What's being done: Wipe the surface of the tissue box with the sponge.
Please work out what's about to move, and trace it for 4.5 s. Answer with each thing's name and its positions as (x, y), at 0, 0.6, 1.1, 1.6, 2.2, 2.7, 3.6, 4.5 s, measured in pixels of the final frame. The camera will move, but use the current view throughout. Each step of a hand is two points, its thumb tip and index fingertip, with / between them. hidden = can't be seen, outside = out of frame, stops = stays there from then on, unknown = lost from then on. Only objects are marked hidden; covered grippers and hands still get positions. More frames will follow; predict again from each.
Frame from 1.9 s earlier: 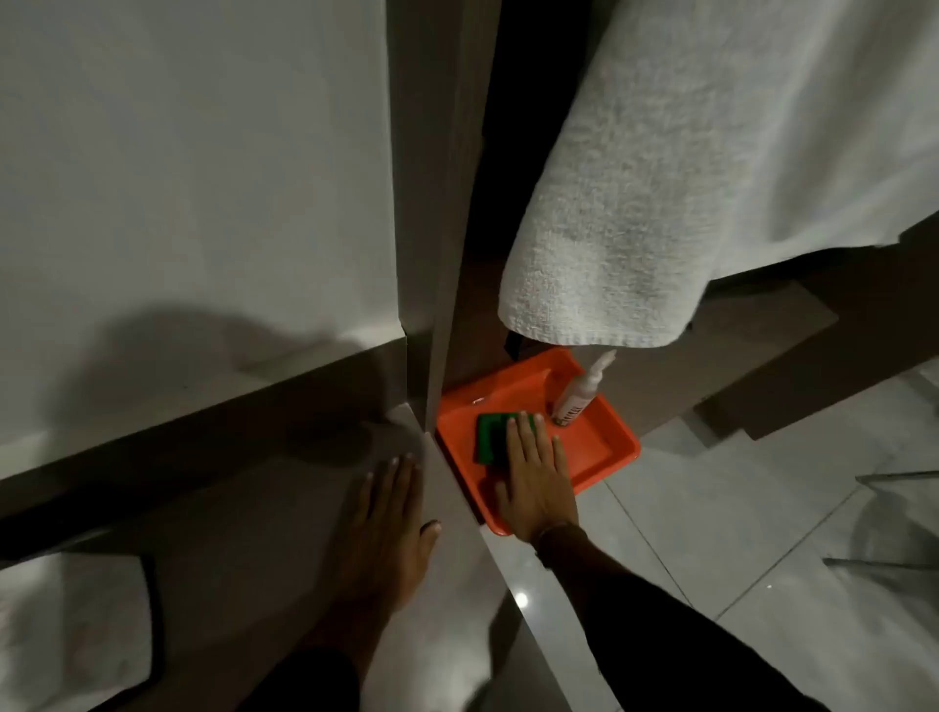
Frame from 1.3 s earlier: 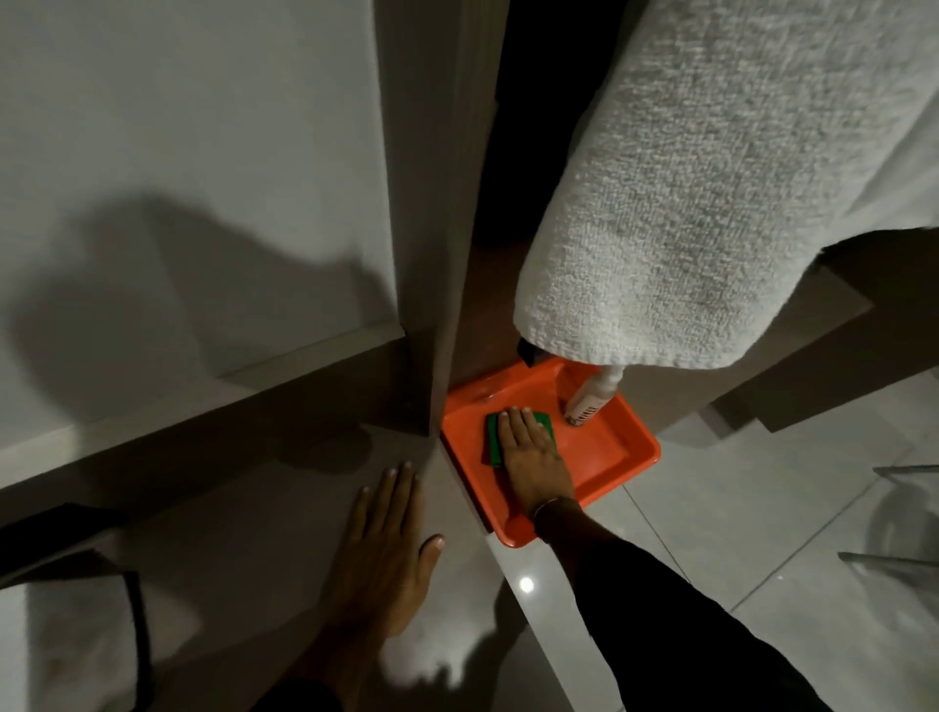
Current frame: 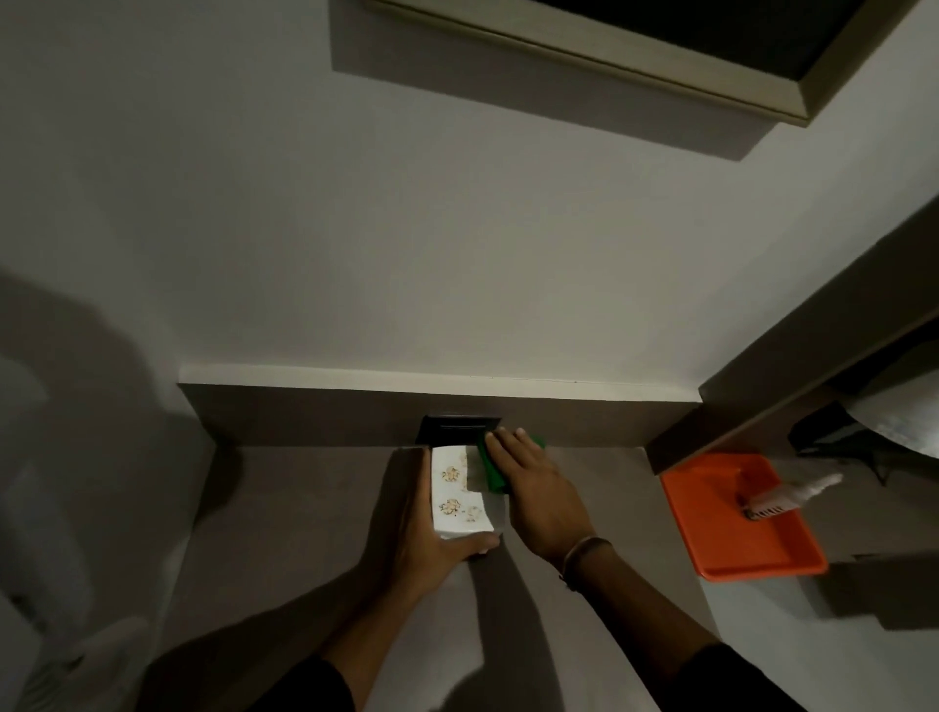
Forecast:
green sponge: (506, 460) (509, 503) (522, 513) (492, 530) (491, 532) (474, 529) (476, 457) (560, 505)
left hand: (494, 549)/(439, 463) (503, 534)/(449, 460) (491, 529)/(433, 452) (466, 533)/(433, 472) (472, 538)/(445, 478) (428, 520)/(411, 474) (476, 539)/(429, 476) (480, 478)/(455, 426)
right hand: (515, 483)/(493, 431) (526, 517)/(486, 470) (548, 533)/(495, 493) (517, 557)/(463, 520) (508, 545)/(465, 499) (484, 560)/(441, 514) (464, 500)/(447, 444) (559, 524)/(564, 477)

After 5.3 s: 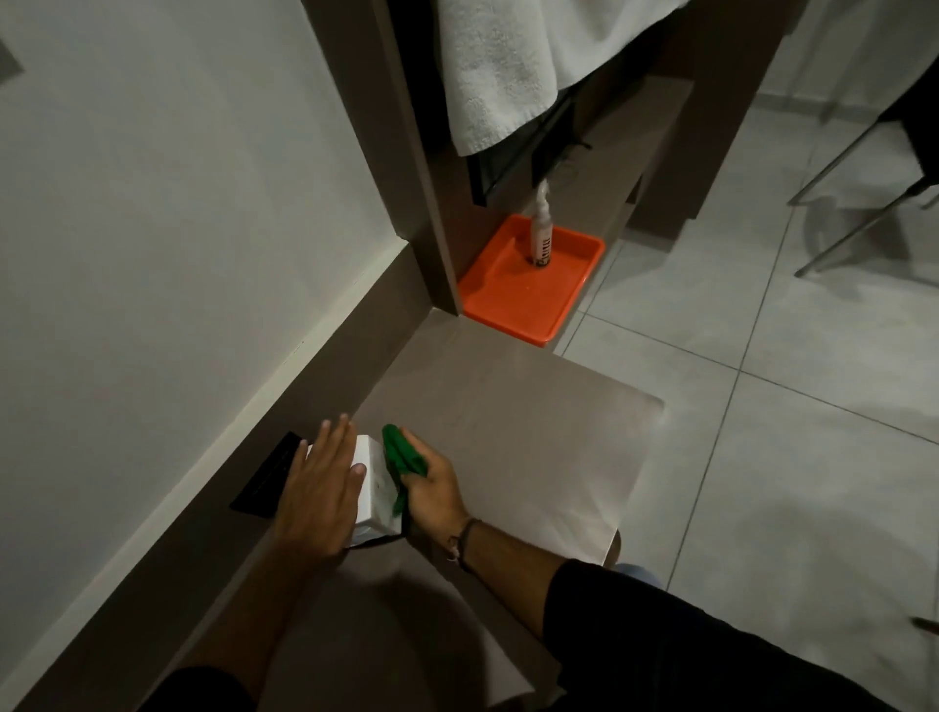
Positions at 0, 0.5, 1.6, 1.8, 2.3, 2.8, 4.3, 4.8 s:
green sponge: (402, 462) (390, 536) (394, 492) (393, 474) (394, 460) (397, 472) (379, 460) (383, 475)
right hand: (405, 478)/(398, 438) (399, 544)/(391, 491) (384, 487)/(374, 462) (387, 464)/(382, 446) (383, 452)/(376, 453) (390, 457)/(382, 465) (372, 478)/(359, 455) (376, 474)/(367, 457)

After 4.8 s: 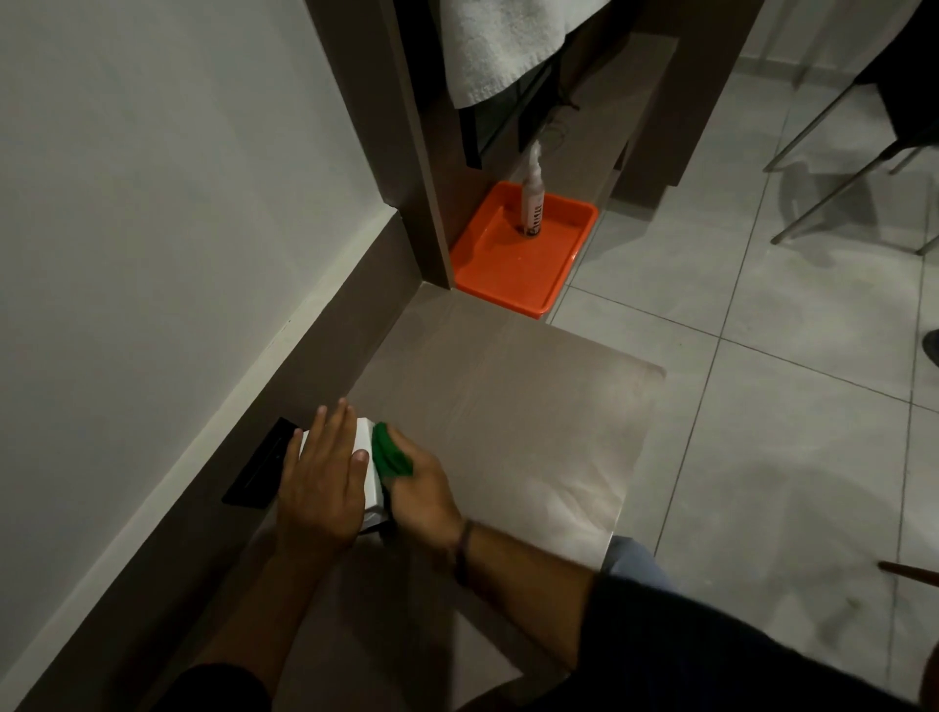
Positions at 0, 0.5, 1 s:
green sponge: (389, 458) (366, 454) (416, 407)
left hand: (356, 453)/(343, 413) (337, 470)/(301, 446) (369, 430)/(335, 409)
right hand: (382, 458)/(371, 440) (352, 466)/(349, 444) (432, 423)/(397, 388)

